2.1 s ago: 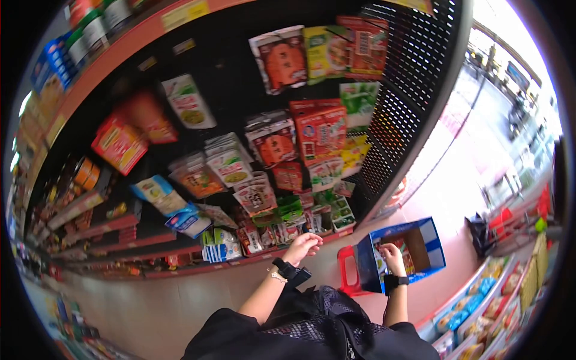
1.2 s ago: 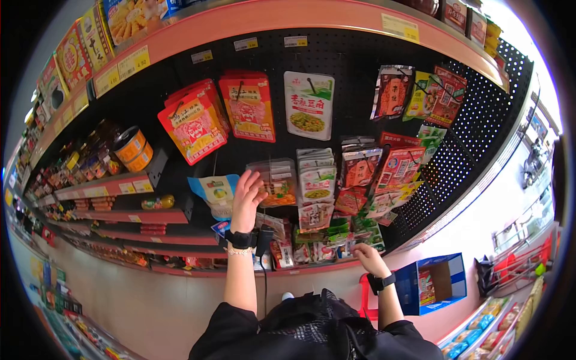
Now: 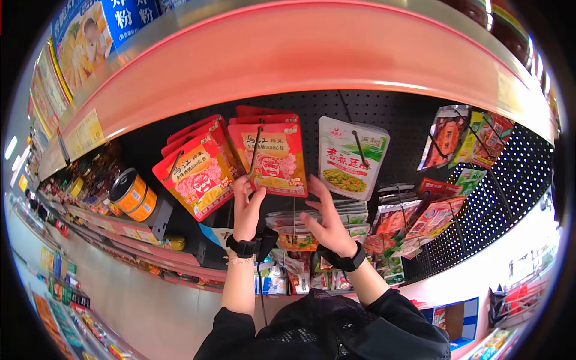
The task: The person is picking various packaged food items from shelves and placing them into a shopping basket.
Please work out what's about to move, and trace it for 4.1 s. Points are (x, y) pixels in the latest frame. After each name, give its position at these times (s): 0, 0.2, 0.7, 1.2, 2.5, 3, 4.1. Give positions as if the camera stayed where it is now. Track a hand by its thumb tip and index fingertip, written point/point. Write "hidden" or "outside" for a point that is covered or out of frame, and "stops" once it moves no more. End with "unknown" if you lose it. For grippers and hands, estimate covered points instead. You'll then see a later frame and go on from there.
red and yellow pickled mustard packets: (272, 158) (269, 168) (267, 195) (264, 218) (398, 308) (473, 321) (439, 324)
left hand: (263, 188)/(251, 170) (263, 197)/(254, 179) (264, 225)/(252, 204) (256, 247)/(246, 225) (379, 317)/(382, 294) (444, 334)/(445, 328) (430, 332)/(432, 330)
right hand: (304, 215)/(314, 177) (298, 205)/(304, 181) (298, 231)/(298, 204) (297, 267)/(299, 233) (392, 341)/(402, 317) (465, 336)/(467, 328) (432, 333)/(433, 330)

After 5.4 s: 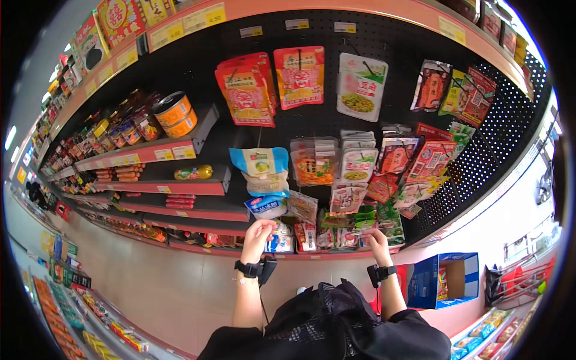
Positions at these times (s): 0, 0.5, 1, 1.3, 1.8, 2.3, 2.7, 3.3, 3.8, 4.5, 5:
red and yellow pickled mustard packets: (247, 93) (247, 93) (245, 95) (245, 100) (237, 115) (232, 115) (227, 119) (226, 116) (210, 118) (333, 193) (394, 256)
left hand: (270, 223)/(273, 222) (221, 239)/(223, 237) (213, 239)/(215, 237) (219, 234)/(221, 232) (228, 230)/(231, 228) (232, 233)/(233, 231) (199, 170)/(202, 151) (209, 150)/(192, 125) (198, 155)/(191, 135) (310, 208)/(308, 195) (373, 264)/(372, 265)
right hand: (368, 234)/(365, 231) (287, 152)/(292, 123) (256, 113)/(266, 94) (258, 117)/(256, 113) (256, 129)/(251, 128) (249, 127)/(242, 127) (243, 130)/(237, 129) (242, 138)/(249, 97) (232, 156)/(234, 101) (327, 213)/(321, 205) (395, 274)/(391, 270)

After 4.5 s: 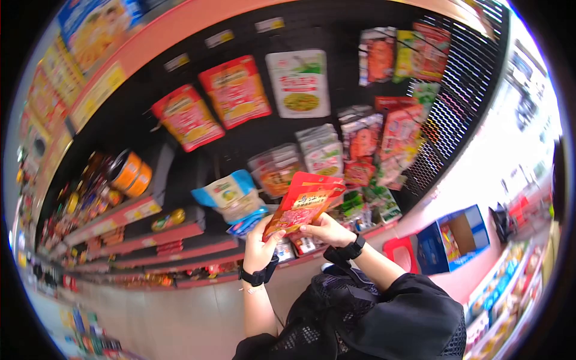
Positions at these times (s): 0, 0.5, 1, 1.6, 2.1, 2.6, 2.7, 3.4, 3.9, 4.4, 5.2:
red and yellow pickled mustard packets: (302, 205) (390, 244) (433, 243) (473, 240) (434, 245) (447, 241) stops
left hand: (282, 228)/(278, 215) (369, 257)/(369, 257) (415, 258)/(414, 256) (442, 274)/(439, 268) (423, 272)/(420, 271) (408, 273)/(406, 273) (403, 272)/(401, 273) (313, 268)/(314, 268) (287, 263)/(289, 262) (277, 203)/(260, 191) (278, 202)/(263, 192)
right hand: (303, 226)/(295, 219) (394, 261)/(390, 256) (440, 260)/(438, 256) (476, 248)/(474, 246) (437, 244)/(435, 246) (447, 227)/(443, 228) (442, 228)/(439, 229) (375, 222)/(371, 221) (320, 213)/(314, 208) (309, 188)/(309, 167) (304, 186)/(301, 169)

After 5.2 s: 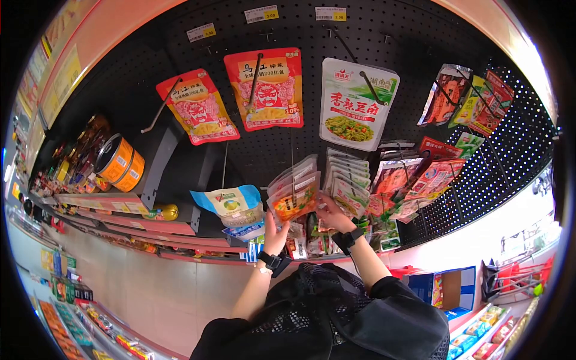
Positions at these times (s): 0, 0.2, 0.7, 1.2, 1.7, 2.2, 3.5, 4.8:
clear packets of orange pickled vegetables: (294, 195) (294, 197) (295, 200) (296, 212) (298, 224) (298, 231) (311, 278) (460, 300)
left hand: (285, 219)/(270, 204) (285, 222)/(276, 210) (286, 226)/(278, 216) (285, 233)/(279, 231) (283, 243)/(277, 246) (280, 249)/(275, 252) (292, 292)/(283, 295) (415, 312)/(415, 312)
right hand: (317, 210)/(319, 189) (315, 206)/(317, 186) (316, 205)/(316, 194) (322, 222)/(324, 219) (324, 237)/(328, 237) (325, 247)/(329, 247) (338, 302)/(342, 301) (458, 307)/(461, 300)

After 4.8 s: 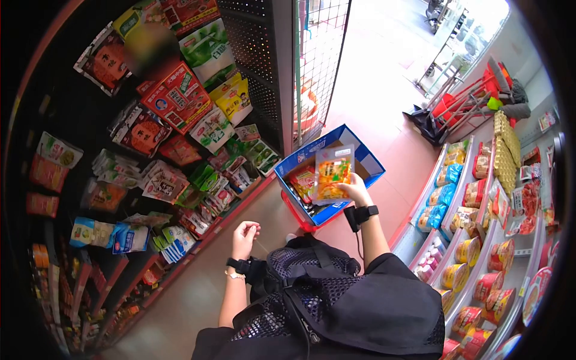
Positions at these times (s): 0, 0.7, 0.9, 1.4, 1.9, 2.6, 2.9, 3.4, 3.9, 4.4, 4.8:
clear packets of orange pickled vegetables: (334, 174) (312, 183) (322, 179) stops
white and green spicy bean packets: (120, 171) (120, 171) (120, 171) (120, 171) (120, 171) (117, 175) (115, 188) (112, 201) (107, 208) (115, 210) (155, 212)
left hand: (255, 224)/(258, 223) (232, 230)/(235, 229) (218, 231)/(221, 230) (149, 247)/(152, 245) (117, 215)/(108, 206) (127, 191)/(116, 185) (117, 198)/(115, 193) (110, 208)/(112, 203) (111, 219)/(109, 205) (130, 222)/(131, 212) (161, 222)/(166, 214)
right hand: (338, 183)/(340, 172) (319, 172)/(317, 171) (312, 158)/(311, 156) (208, 180)/(206, 178) (130, 184)/(128, 163) (126, 184)/(125, 167) (124, 185)/(125, 176) (121, 201)/(120, 187) (117, 208)/(114, 195) (124, 219)/(122, 202) (168, 231)/(172, 216)

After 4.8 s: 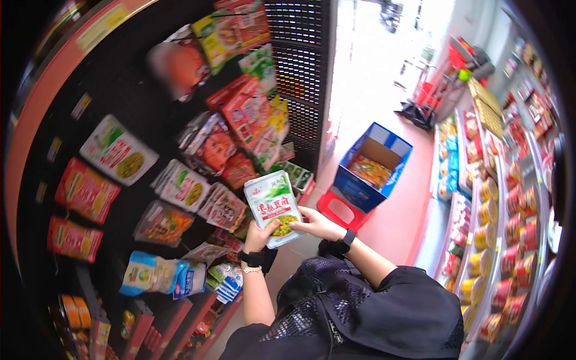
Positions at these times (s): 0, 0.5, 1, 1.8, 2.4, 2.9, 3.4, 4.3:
white and green spicy bean packets: (274, 208) (326, 170) (392, 151) (360, 176) (353, 170) stops
white and green spicy bean packets: (184, 187) (184, 187) (184, 187) (184, 187) (184, 187) (184, 187) (185, 188) (205, 205)
left hand: (278, 220)/(278, 212) (324, 181)/(324, 178) (343, 164)/(344, 167) (308, 186)/(312, 188) (242, 208)/(238, 206) (189, 205)/(174, 206) (187, 203)/(172, 205) (200, 212)/(199, 206)
right hand: (292, 223)/(286, 212) (338, 182)/(330, 176) (398, 156)/(396, 153) (366, 165)/(367, 168) (333, 148)/(330, 148) (268, 182)/(262, 182) (213, 186)/(200, 169) (213, 195)/(206, 197)

